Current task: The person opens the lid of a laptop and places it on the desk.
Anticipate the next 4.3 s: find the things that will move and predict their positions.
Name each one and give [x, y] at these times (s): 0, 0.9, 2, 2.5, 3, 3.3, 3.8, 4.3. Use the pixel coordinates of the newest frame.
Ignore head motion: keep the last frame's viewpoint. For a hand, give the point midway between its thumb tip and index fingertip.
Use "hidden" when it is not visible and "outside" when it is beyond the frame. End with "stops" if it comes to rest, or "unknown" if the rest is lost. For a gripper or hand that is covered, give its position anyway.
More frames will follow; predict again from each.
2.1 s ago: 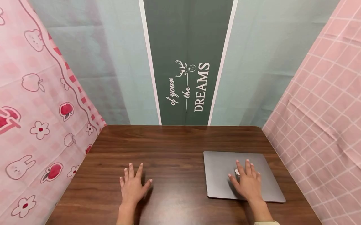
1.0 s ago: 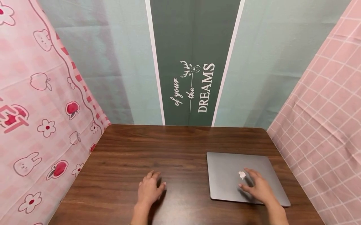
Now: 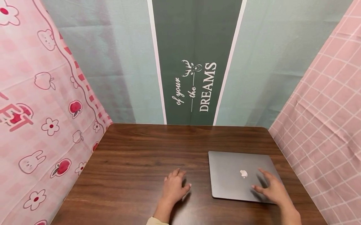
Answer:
left hand: [191, 181] [210, 188] [221, 188] stops
right hand: [262, 180] [276, 183] [284, 190] [286, 195] unknown

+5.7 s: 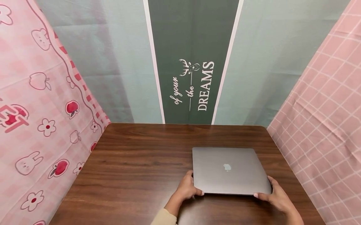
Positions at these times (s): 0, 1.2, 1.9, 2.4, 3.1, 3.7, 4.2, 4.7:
silver laptop: [229, 169] [196, 167] [189, 166] [187, 165] [189, 169] stops
left hand: [202, 185] [169, 183] [162, 180] [160, 179] [162, 184] stops
right hand: [269, 187] [232, 183] [222, 182] [220, 182] [222, 187] [216, 185] [201, 183] [199, 187]

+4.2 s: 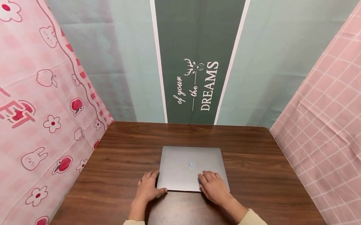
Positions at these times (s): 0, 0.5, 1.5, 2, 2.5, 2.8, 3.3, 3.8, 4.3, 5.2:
right hand: [204, 182] [201, 186] [200, 186] [201, 182] [202, 176] [201, 172] [203, 162] [203, 154] [203, 147] [205, 137]

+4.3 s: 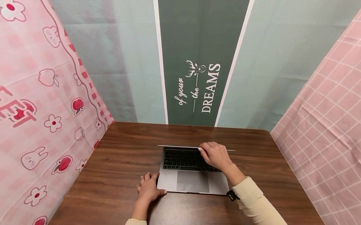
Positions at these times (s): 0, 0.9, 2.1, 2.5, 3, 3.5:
silver laptop: [195, 167] [194, 165] [193, 160] [193, 157] stops
right hand: [204, 149] [206, 139] [216, 124] [214, 120] [213, 116] [213, 114]

